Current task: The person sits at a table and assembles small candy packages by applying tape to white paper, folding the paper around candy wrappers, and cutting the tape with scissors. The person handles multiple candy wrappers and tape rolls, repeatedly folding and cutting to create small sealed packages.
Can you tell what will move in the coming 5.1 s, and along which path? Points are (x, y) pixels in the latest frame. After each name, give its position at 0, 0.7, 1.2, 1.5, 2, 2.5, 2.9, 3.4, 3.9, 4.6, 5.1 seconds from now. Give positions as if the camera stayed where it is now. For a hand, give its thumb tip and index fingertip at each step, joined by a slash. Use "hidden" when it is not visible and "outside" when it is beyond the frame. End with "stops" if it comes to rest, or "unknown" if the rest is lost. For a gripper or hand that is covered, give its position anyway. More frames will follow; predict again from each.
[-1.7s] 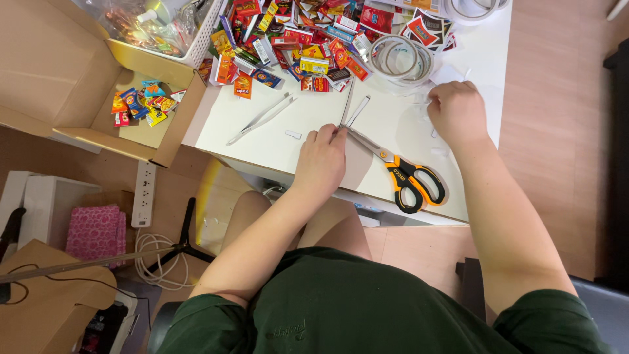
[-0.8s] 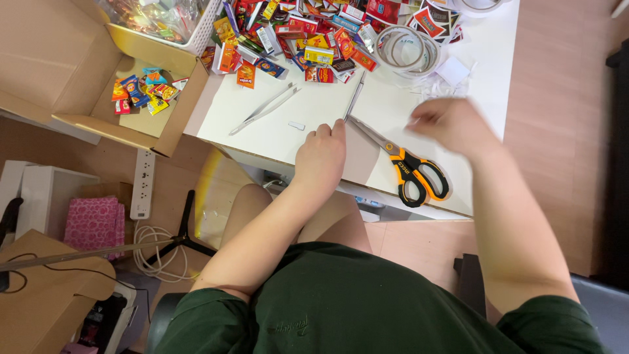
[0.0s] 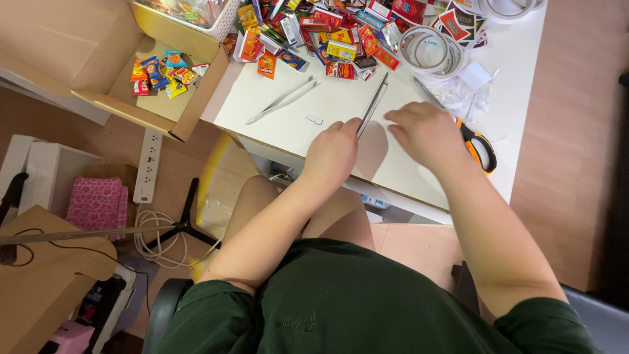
thin metal rod: (364, 122) (382, 114) (405, 125) hidden hidden hidden hidden hidden hidden hidden hidden
red candy wrapper with white back: (340, 70) (340, 70) (340, 70) (340, 70) (340, 70) (340, 70) (340, 70) (340, 70) (340, 70) (335, 69) (347, 40)
left hand: (352, 138)/(354, 122) (364, 156)/(363, 153) (322, 132)/(326, 120) (276, 106)/(283, 96) (262, 98)/(270, 91) (313, 83)/(313, 74) (321, 117)/(321, 106) (324, 107)/(323, 97) stops
right hand: (392, 127)/(388, 117) (377, 125)/(381, 116) (400, 119)/(401, 110) (351, 90)/(347, 82) (347, 67)/(347, 51) (350, 45)/(348, 39) (378, 40)/(377, 28) (369, 49)/(371, 27) (357, 45)/(358, 34) (332, 81)/(337, 57) (353, 43)/(353, 39)

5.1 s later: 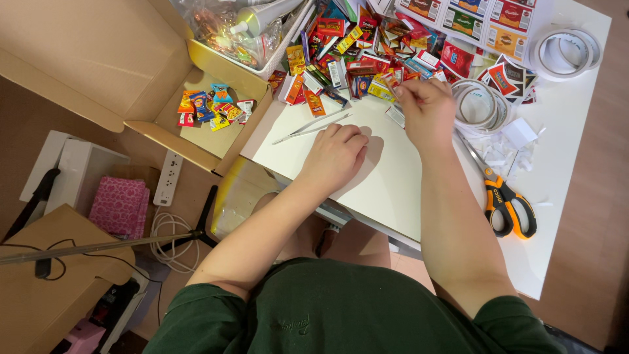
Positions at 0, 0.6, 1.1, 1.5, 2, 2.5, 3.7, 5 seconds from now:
red candy wrapper with white back: (392, 86) (363, 130) (362, 132) (361, 131) (360, 127) (358, 125) (346, 123) (352, 136)
red wrapper with yellow logo: (396, 115) (394, 114) (392, 113) (381, 122) (376, 129) (389, 103) (359, 111) (366, 130)
left hand: (363, 148)/(363, 143) (357, 137)/(355, 112) (356, 139)/(356, 114) (354, 137)/(356, 113) (353, 133)/(353, 109) (350, 132)/(349, 107) (350, 124)/(342, 104) (356, 136)/(357, 130)
right hand: (398, 90)/(399, 87) (376, 132)/(369, 119) (402, 111)/(400, 102) (389, 116)/(393, 107) (379, 128)/(385, 120) (397, 108)/(407, 90) (365, 126)/(372, 119) (394, 124)/(397, 106)

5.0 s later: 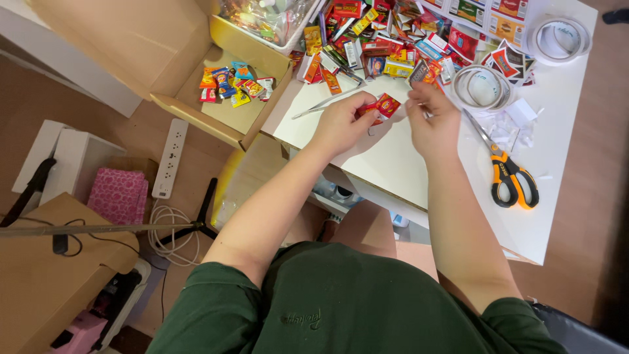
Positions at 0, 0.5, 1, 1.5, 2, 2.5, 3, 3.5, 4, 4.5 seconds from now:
red candy wrapper with white back: (370, 114) (368, 111) (371, 112) (374, 115) (372, 112) (378, 125) (392, 143) (389, 147) (372, 154) (383, 152)
red wrapper with yellow logo: (387, 105) (395, 99) (390, 87) stops
left hand: (376, 113)/(376, 106) (366, 115)/(367, 92) (367, 111)/(374, 98) (373, 115)/(376, 104) (366, 114)/(377, 99) (368, 113)/(377, 103) (390, 145)/(399, 126) (384, 168)/(388, 160) (376, 190)/(377, 162) (380, 191)/(383, 162)
right hand: (409, 103)/(414, 85) (410, 103)/(411, 96) (380, 121)/(380, 113) (384, 124)/(380, 119) (383, 124)/(380, 118) (391, 142)/(393, 144) (393, 152)/(395, 144) (404, 156)/(398, 146) (386, 159)/(384, 157) (444, 147)/(449, 144)

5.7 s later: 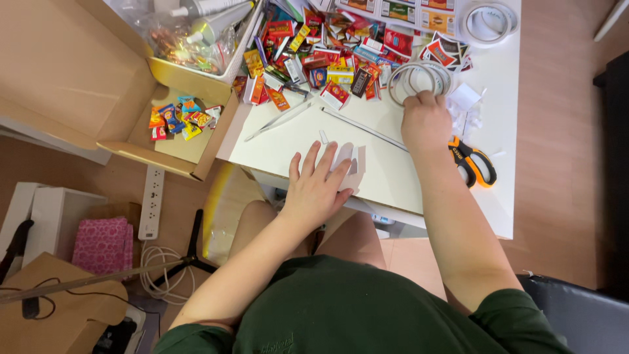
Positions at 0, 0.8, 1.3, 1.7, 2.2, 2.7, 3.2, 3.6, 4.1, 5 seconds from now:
thin white tape roll: (414, 85) (349, 126) (370, 150) (399, 144) (389, 148) (390, 156) (387, 160) (382, 150) (386, 146) (391, 176)
left hand: (350, 191)/(349, 161) (353, 164)/(350, 141) (342, 158)/(344, 152) (326, 161)/(332, 146) (332, 196)/(335, 175) (314, 201)/(332, 178) (310, 191)/(332, 174) (320, 185)/(338, 174) (325, 183)/(338, 174) (343, 177)/(346, 184)
right hand: (408, 112)/(410, 106) (356, 141)/(363, 141) (366, 148)/(360, 146) (367, 147)/(376, 141) (354, 158)/(361, 150) (356, 167)/(358, 160) (352, 170)/(354, 165) (353, 166)/(353, 160) (360, 165)/(361, 158) (351, 184)/(356, 174)

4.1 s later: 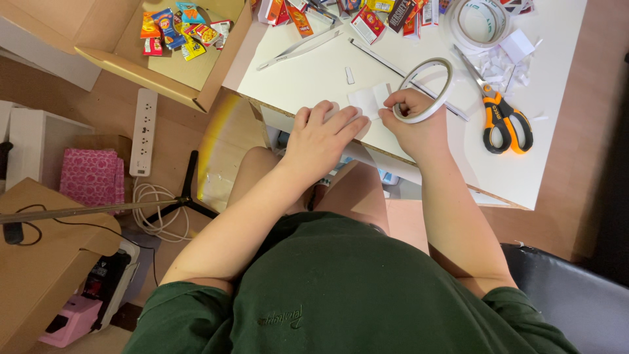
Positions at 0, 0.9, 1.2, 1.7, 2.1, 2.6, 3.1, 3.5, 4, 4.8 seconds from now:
thin white tape roll: (424, 90) (435, 122) (434, 128) (416, 145) (473, 118) (420, 90) (419, 66) (360, 56) (370, 63) (379, 53)
red candy wrapper with white back: (368, 101) (363, 111) (362, 113) (357, 118) (347, 107) (350, 111) (350, 104) (351, 113) (350, 117) (350, 111)
left hand: (346, 128)/(362, 119) (369, 122)/(370, 131) (367, 124)/(367, 134) (366, 129)/(365, 138) (354, 121)/(353, 136) (334, 128)/(328, 109) (350, 152)/(348, 118) (347, 152)/(343, 118) (341, 110)/(340, 111) (342, 138)/(344, 126)
right hand: (385, 112)/(387, 105) (378, 132)/(386, 119) (372, 135)/(384, 121) (369, 133)/(368, 139) (398, 114)/(423, 105) (368, 104)/(379, 82) (367, 83)/(375, 69) (355, 98)/(362, 86) (351, 103)/(362, 91) (358, 91)/(367, 83)

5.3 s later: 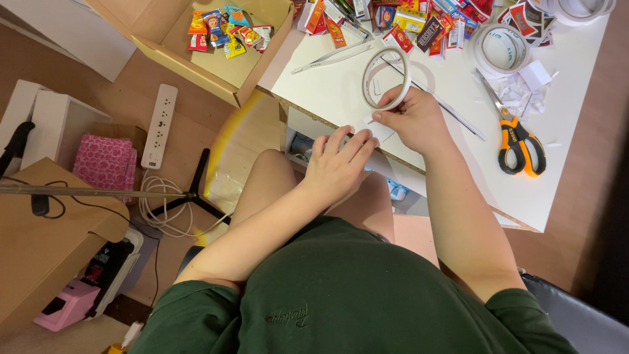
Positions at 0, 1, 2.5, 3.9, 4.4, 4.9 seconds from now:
thin white tape roll: (386, 79) (385, 79) (382, 75) (427, 89) (497, 91) (483, 93)
red candy wrapper with white back: (378, 130) (378, 133) (378, 132) (386, 136) (371, 114) (387, 124)
left hand: (369, 165)/(373, 140) (369, 158)/(373, 142) (366, 154)/(374, 142) (380, 119)/(385, 122) (362, 102)/(367, 104) (380, 110)/(382, 113)
right hand: (378, 118)/(383, 106) (377, 115)/(379, 106) (377, 114)/(384, 104) (393, 118)/(402, 114) (438, 107)/(448, 115) (432, 106)/(444, 97)

